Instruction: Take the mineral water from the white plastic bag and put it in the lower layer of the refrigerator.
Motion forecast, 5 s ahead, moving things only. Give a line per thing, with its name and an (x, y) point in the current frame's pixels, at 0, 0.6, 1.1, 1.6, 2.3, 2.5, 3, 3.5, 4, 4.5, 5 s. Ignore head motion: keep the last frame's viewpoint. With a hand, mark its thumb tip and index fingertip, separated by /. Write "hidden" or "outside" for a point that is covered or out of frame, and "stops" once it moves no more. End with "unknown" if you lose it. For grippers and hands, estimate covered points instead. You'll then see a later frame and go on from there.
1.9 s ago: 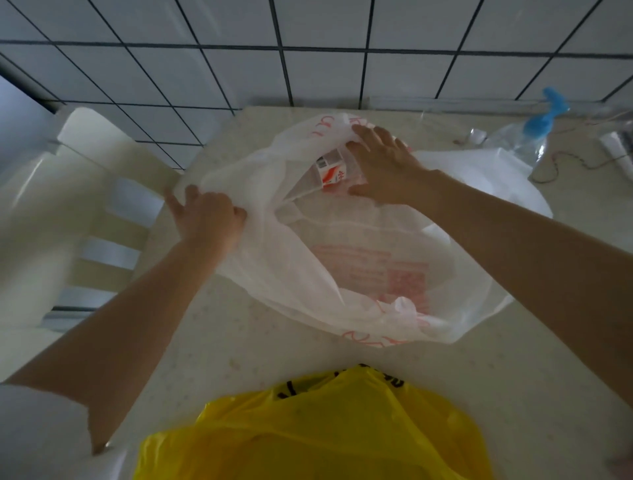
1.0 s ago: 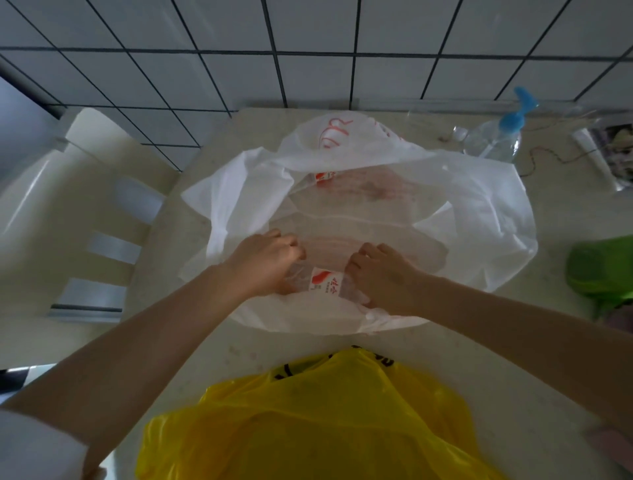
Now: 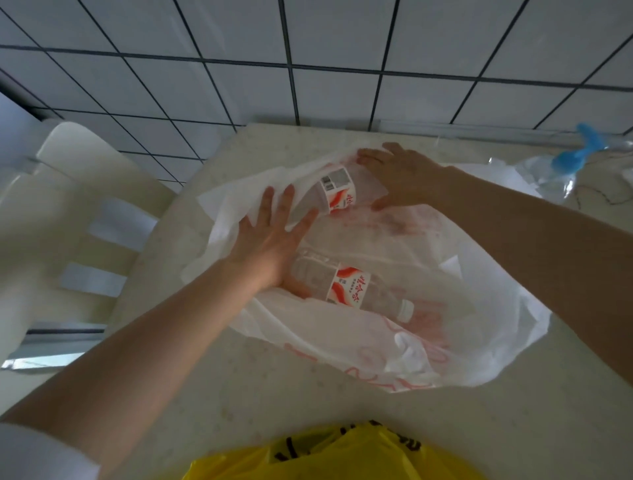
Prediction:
clear water bottle with red and white label: (348, 287) (352, 293) (345, 278) (335, 275) (283, 275) (201, 408) outside outside hidden outside outside
clear water bottle with red and white label: (337, 191) (349, 214) (401, 227) (397, 234) (438, 305) outside outside hidden hidden hidden outside
white plastic bag: (368, 269) (378, 283) (397, 291) (397, 291) (397, 291) (397, 291) (397, 291) (397, 291) hidden hidden hidden
left hand: (310, 292)/(313, 200) (319, 303)/(337, 277) (362, 323)/(346, 270) (367, 321)/(328, 265) (344, 364)/(254, 285) outside unknown
right hand: (374, 210)/(360, 155) (382, 223)/(371, 185) (430, 246)/(446, 213) (371, 266)/(406, 193) (403, 365)/(480, 249) outside/(503, 447) unknown

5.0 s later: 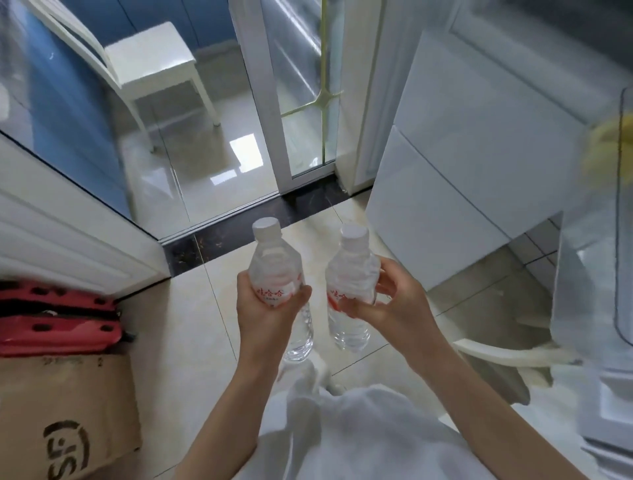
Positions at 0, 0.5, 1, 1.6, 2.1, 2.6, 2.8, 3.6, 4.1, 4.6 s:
clear water bottle with red and white label: (280, 287) (297, 153) (403, 53) outside outside outside outside outside outside outside
clear water bottle with red and white label: (351, 289) (351, 170) (463, 67) outside outside outside outside outside outside outside
left hand: (310, 289)/(274, 269) (316, 159)/(298, 133) (419, 60)/(407, 34) outside outside outside outside outside outside outside
right hand: (334, 305)/(356, 266) (331, 164)/(360, 145) (442, 53)/(478, 41) outside outside outside outside outside outside outside

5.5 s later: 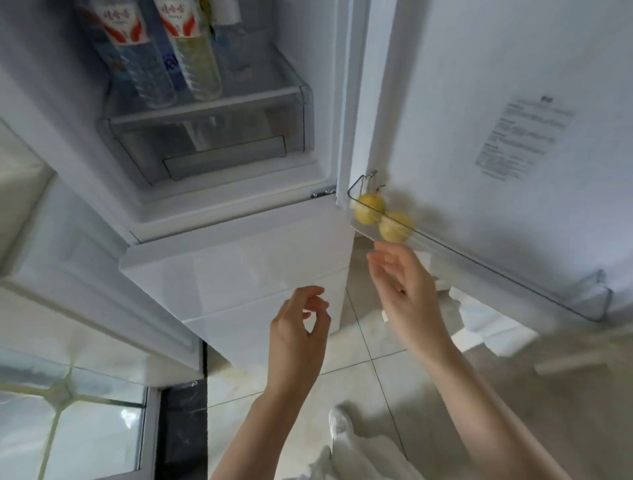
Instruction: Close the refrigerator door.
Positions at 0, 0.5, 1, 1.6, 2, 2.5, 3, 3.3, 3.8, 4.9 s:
white refrigerator door: (504, 158) (504, 158) (504, 158) (527, 135) (542, 159) (488, 181) (299, 189) (257, 163) (200, 124) (216, 57)
left hand: (318, 309)/(325, 292) (429, 351)/(439, 342) (587, 334)/(590, 306) (602, 341)/(581, 324) (562, 362)/(552, 361) (432, 406)/(431, 379) (289, 463)/(319, 451) outside/(112, 434) outside/(2, 337) outside/(18, 147)
right hand: (370, 264)/(372, 246) (528, 324)/(531, 306) outside outside outside outside (460, 448)/(451, 333) (304, 328)/(322, 228) (184, 233)/(160, 156) (166, 166)/(113, 101)

